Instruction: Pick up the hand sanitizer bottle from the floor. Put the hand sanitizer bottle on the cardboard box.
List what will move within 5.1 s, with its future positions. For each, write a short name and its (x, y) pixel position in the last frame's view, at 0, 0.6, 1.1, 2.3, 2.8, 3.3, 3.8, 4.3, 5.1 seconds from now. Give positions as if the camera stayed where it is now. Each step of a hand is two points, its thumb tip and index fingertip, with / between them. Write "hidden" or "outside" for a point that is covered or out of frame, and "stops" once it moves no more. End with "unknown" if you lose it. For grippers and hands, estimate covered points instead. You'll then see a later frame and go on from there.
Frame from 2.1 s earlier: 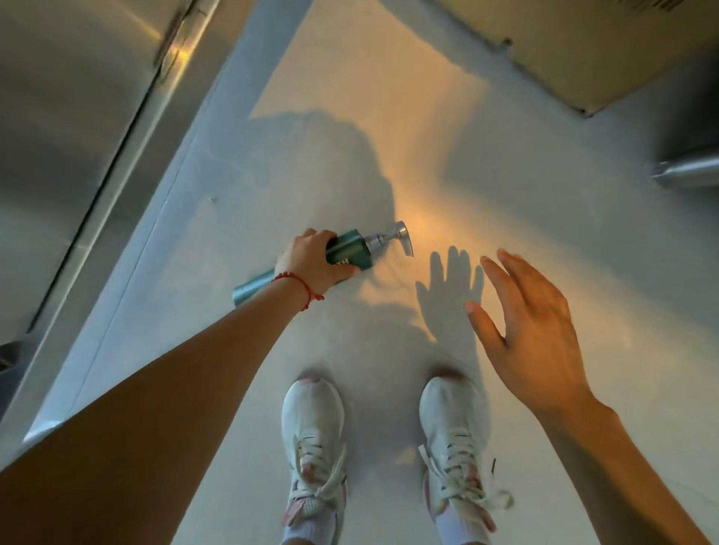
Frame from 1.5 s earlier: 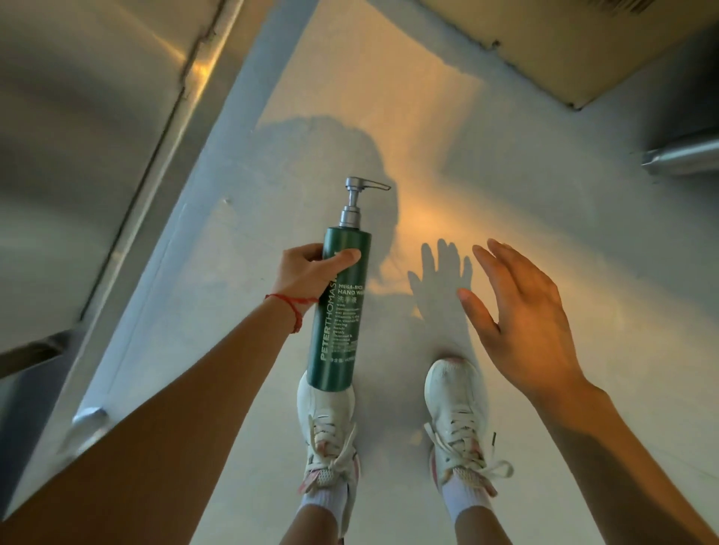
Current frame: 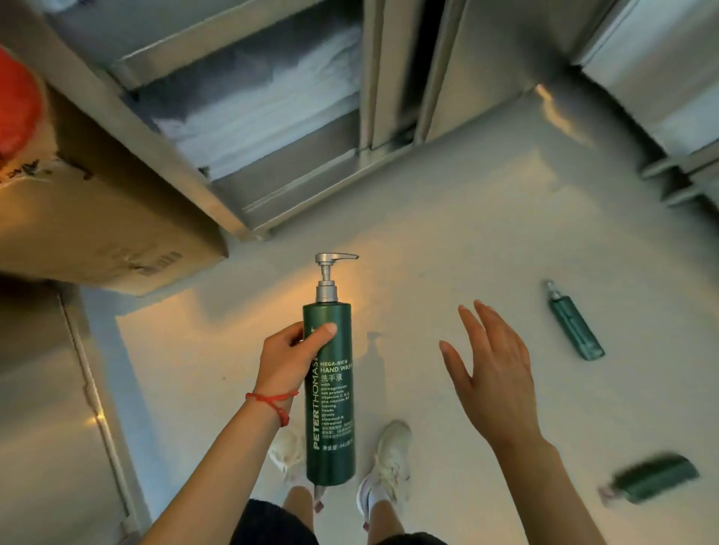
green hand wash pump bottle: (329, 376) (553, 322) (606, 239) (516, 297) (570, 268) outside outside hidden hidden
green pump bottle: (574, 324) (574, 324) (574, 324) (562, 313) (634, 280) outside outside hidden hidden
left hand: (332, 325)/(331, 331) (566, 277)/(563, 282) (614, 206)/(612, 214) (518, 280)/(518, 285) (570, 246)/(570, 251) outside outside unknown
right hand: (444, 345)/(461, 314) (684, 352)/(687, 338) (699, 279)/(716, 267) (548, 308)/(554, 301) (626, 260)/(626, 259) outside outside unknown

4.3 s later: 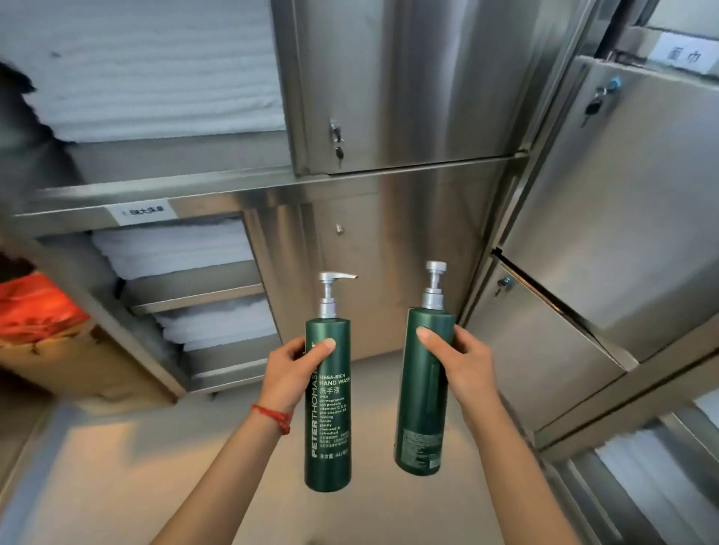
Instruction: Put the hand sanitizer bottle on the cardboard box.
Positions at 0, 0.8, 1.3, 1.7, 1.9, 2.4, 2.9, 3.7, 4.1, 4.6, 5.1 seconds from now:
green hand wash pump bottle: (327, 389) outside outside outside outside outside outside (33, 266) stops
green pump bottle: (425, 379) outside outside outside outside outside (20, 242) (59, 263) (60, 267) (56, 269) (55, 271)
left hand: (336, 342)/(332, 345) outside outside outside outside outside outside (22, 264)/(17, 249) (21, 268)/(19, 254) (14, 268)/(9, 252) outside
right hand: (415, 333)/(421, 330) outside outside outside outside outside outside/(13, 219) (29, 264)/(46, 247) (28, 269)/(46, 251) (24, 267)/(47, 250) (17, 266)/(42, 256)

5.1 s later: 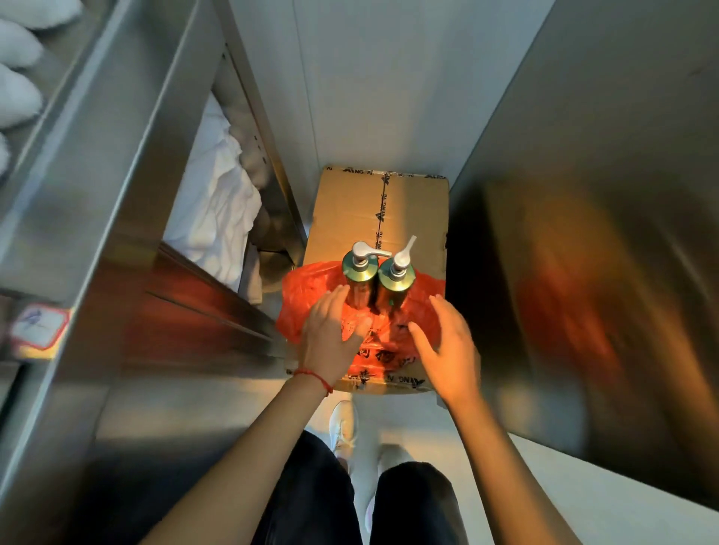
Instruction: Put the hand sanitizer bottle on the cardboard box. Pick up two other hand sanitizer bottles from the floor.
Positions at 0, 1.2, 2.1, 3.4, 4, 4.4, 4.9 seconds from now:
left hand: (364, 317)/(345, 286) outside unknown
right hand: (412, 323)/(430, 295) outside unknown

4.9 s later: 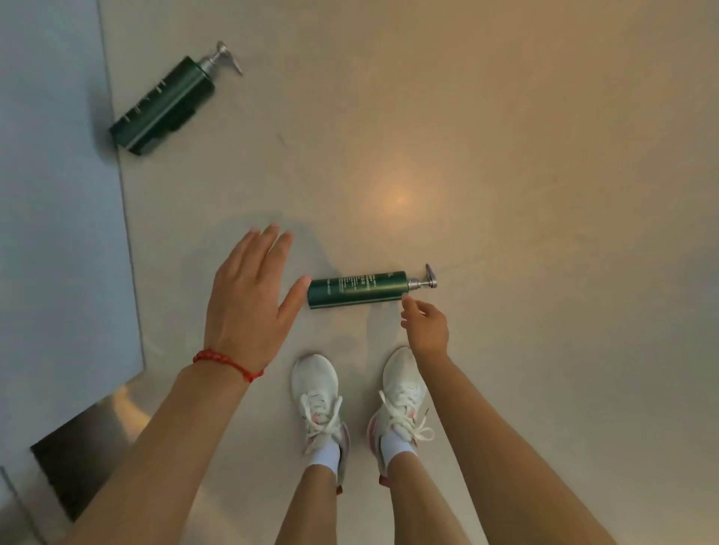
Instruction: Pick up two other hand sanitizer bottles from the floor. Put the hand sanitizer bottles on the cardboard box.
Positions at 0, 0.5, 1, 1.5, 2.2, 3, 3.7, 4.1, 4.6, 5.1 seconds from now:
green body cleanser pump bottle: (365, 289) (365, 285) (422, 255) outside outside outside hidden hidden hidden hidden
green pump bottle: (169, 102) (169, 102) (169, 102) (169, 102) (169, 102) (146, 19) hidden hidden hidden hidden
left hand: (307, 274)/(286, 236) (304, 294)/(288, 268) (258, 205)/(229, 155) outside outside outside unknown
right hand: (402, 295)/(405, 305) (382, 268)/(388, 280) (414, 208)/(430, 186) unknown

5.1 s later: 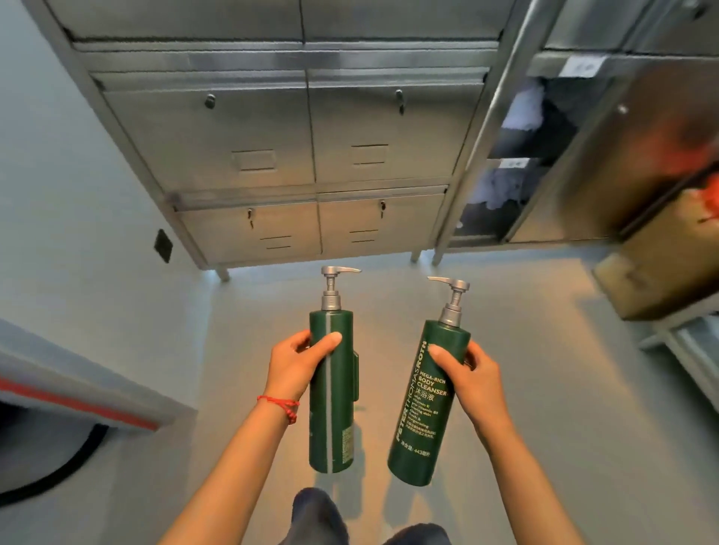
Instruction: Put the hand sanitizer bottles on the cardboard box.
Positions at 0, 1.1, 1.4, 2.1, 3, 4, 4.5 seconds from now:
green body cleanser pump bottle: (430, 391) (665, 326) (692, 268) outside outside outside outside
green pump bottle: (331, 379) (591, 273) (631, 222) (718, 156) outside outside outside
left hand: (338, 335)/(335, 331) (624, 243)/(618, 239) (663, 197)/(662, 192) outside outside outside outside
right hand: (429, 348)/(439, 342) (693, 289)/(707, 286) outside outside outside outside outside

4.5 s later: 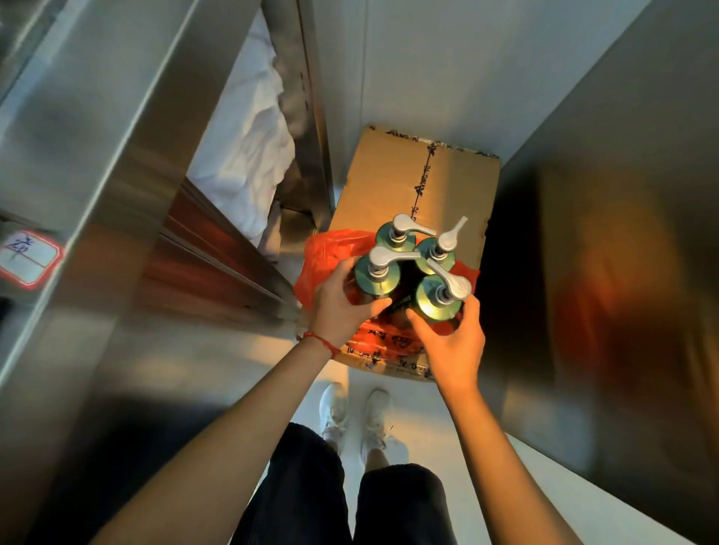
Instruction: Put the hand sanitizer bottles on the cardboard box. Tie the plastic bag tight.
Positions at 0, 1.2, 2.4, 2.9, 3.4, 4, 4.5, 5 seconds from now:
green body cleanser pump bottle: (435, 300) (417, 304) (415, 297) stops
red plastic bag: (380, 306) (380, 306) (380, 306) (382, 295) (396, 286) (426, 279) (418, 280) (431, 283)
left hand: (389, 301)/(370, 257) (388, 307)/(375, 266) (314, 257)/(304, 261) (317, 266)/(311, 262) (316, 233)/(312, 224) (370, 212)/(370, 185) (334, 179)/(340, 177) (420, 204)/(434, 195)
right hand: (407, 312)/(445, 283) (407, 323)/(444, 290) (445, 291)/(459, 282) (453, 288)/(450, 289) (482, 276)/(476, 275) (524, 235)/(506, 241) (517, 238)/(517, 227) (486, 229)/(489, 221)

